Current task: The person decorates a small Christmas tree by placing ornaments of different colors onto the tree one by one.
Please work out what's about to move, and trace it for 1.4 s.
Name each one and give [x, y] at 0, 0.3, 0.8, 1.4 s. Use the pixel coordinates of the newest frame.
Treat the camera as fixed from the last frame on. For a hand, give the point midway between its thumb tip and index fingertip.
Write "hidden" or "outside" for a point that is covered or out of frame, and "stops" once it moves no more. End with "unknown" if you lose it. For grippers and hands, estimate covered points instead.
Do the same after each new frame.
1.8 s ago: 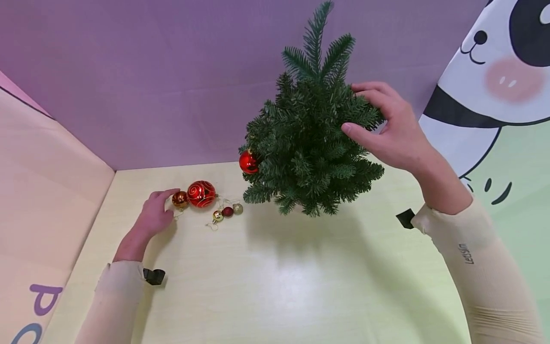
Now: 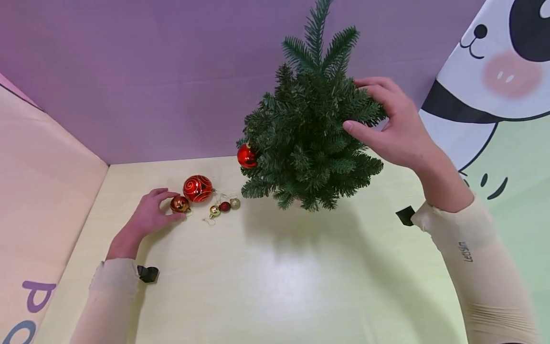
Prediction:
shiny copper ball ornament: [180, 204] [179, 207] [170, 218] [181, 218]
left hand: [178, 206] [178, 208] [170, 218] [182, 218]

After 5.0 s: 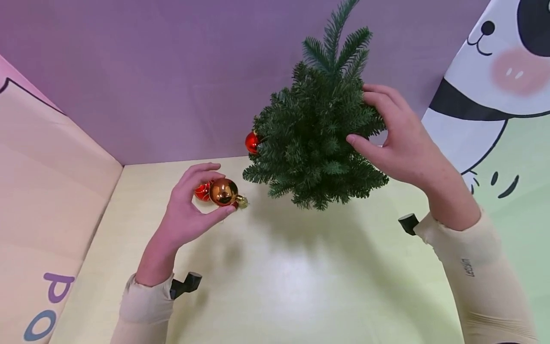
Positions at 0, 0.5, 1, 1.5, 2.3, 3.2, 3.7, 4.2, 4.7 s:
small green Christmas tree: [315, 135] [314, 135] [316, 134] [316, 134] [316, 133] [326, 134] stops
shiny copper ball ornament: [223, 192] [236, 186] [236, 177] [238, 176] [245, 168] [260, 182] [258, 182] [253, 178] [257, 178]
left hand: [222, 194] [235, 189] [235, 180] [237, 177] [245, 170] [260, 182] [256, 181] [252, 177] [257, 177]
right hand: [345, 121] [351, 131] [353, 144] [357, 125] [339, 108] [341, 112] [341, 111] [363, 138] [320, 186]

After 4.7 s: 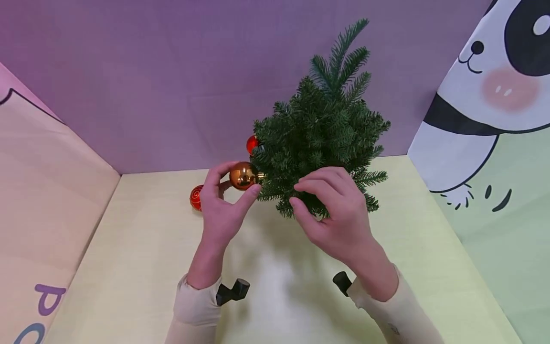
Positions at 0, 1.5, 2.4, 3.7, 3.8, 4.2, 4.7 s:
shiny copper ball ornament: [243, 176] [245, 184] [242, 189] [278, 209] [269, 208] [280, 209] [270, 206]
left hand: [243, 175] [245, 181] [243, 188] [263, 192] [264, 192] [266, 192] [260, 188]
right hand: [286, 193] [266, 185] [272, 185] [266, 186] stops

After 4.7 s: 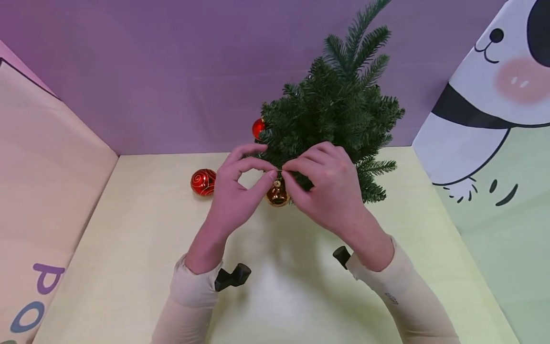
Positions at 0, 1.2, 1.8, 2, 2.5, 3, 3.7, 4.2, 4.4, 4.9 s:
shiny copper ball ornament: [278, 193] [275, 176] [276, 176] [275, 176] [275, 176] [284, 183] stops
left hand: [268, 174] [266, 145] [270, 142] [271, 142] [272, 143] [271, 149] [267, 150] [265, 151] [265, 152] [259, 153]
right hand: [275, 170] [278, 145] [283, 143] [284, 144] [285, 143] [286, 143] [283, 141] [300, 139] [311, 137] [340, 125]

